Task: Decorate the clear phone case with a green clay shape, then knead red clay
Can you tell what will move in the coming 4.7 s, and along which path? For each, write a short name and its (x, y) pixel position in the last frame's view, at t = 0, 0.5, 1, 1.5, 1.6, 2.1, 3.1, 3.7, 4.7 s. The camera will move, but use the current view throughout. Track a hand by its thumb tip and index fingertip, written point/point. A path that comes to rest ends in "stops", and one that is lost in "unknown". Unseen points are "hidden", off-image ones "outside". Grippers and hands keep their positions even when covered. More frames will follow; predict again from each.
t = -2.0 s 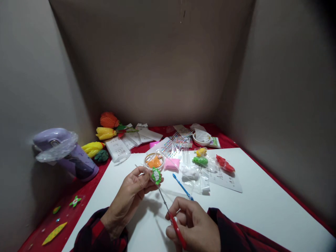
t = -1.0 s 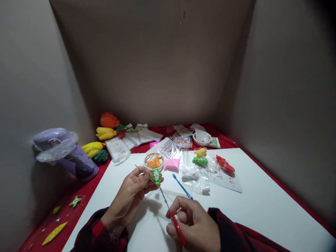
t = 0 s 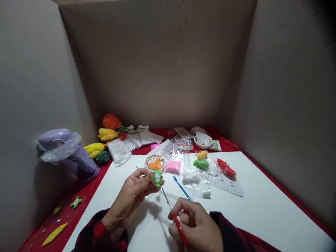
clear phone case with green clay decoration: (167, 202) (168, 201) (167, 201) (166, 204) (166, 205) (168, 207) stops
right hand: (166, 231)/(172, 222) (166, 233)/(173, 221) (169, 235)/(173, 224) (167, 234)/(173, 223) (167, 236)/(173, 224) (165, 238)/(173, 224) (166, 235)/(172, 223) stops

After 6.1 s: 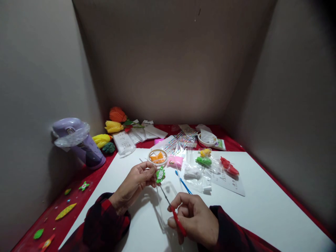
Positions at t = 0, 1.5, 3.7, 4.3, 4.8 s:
clear phone case with green clay decoration: (169, 197) (168, 196) (161, 197) stops
red-handled scissors: (173, 210) (172, 210) hidden (165, 221) (164, 217)
left hand: (156, 168)/(158, 171) (156, 166)/(157, 169) (147, 174)/(146, 176) (145, 168)/(146, 171) (153, 169)/(149, 173)

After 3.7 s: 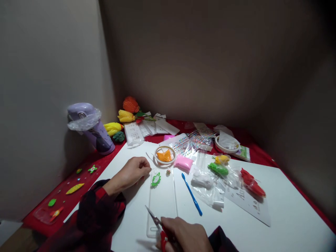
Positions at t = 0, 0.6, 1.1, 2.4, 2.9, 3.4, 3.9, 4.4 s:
clear phone case with green clay decoration: (162, 198) (162, 198) (162, 198) (155, 198) (155, 200) (157, 199) (157, 200) (160, 205)
red-handled scissors: hidden (163, 224) (162, 222) (181, 219) (240, 181) (268, 191) (292, 199) (292, 199)
left hand: (151, 170)/(149, 172) (150, 164)/(151, 167) (157, 167)/(152, 169) (154, 169)/(155, 165) (156, 171)/(158, 167) (155, 171)/(155, 166) (155, 169)/(154, 163) (157, 172)/(157, 166)

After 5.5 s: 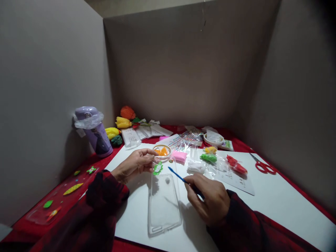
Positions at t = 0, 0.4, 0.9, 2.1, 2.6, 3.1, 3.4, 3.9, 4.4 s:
clear phone case with green clay decoration: (164, 196) (170, 197) stops
blue plastic sculpting tool: (186, 182) (181, 185) (180, 186) (180, 187) (180, 187) (181, 187) stops
left hand: (158, 156)/(158, 155) (160, 161)/(161, 158) (161, 162)/(162, 158) stops
right hand: (188, 185)/(184, 187) (186, 189)/(178, 188) stops

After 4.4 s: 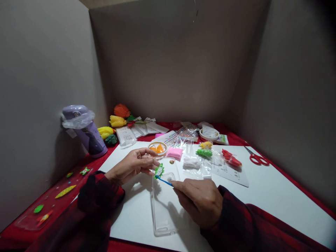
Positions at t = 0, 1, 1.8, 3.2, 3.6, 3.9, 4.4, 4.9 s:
blue plastic sculpting tool: (175, 185) (176, 183) (180, 183) (179, 185) (178, 184) (183, 177) (188, 173) (189, 172)
right hand: (178, 187)/(172, 186) (180, 186)/(174, 184) (185, 187)/(177, 186) (184, 189)/(181, 192) (184, 188)/(179, 189) (187, 183)/(184, 185) (192, 178)/(189, 181) (192, 177)/(189, 181)

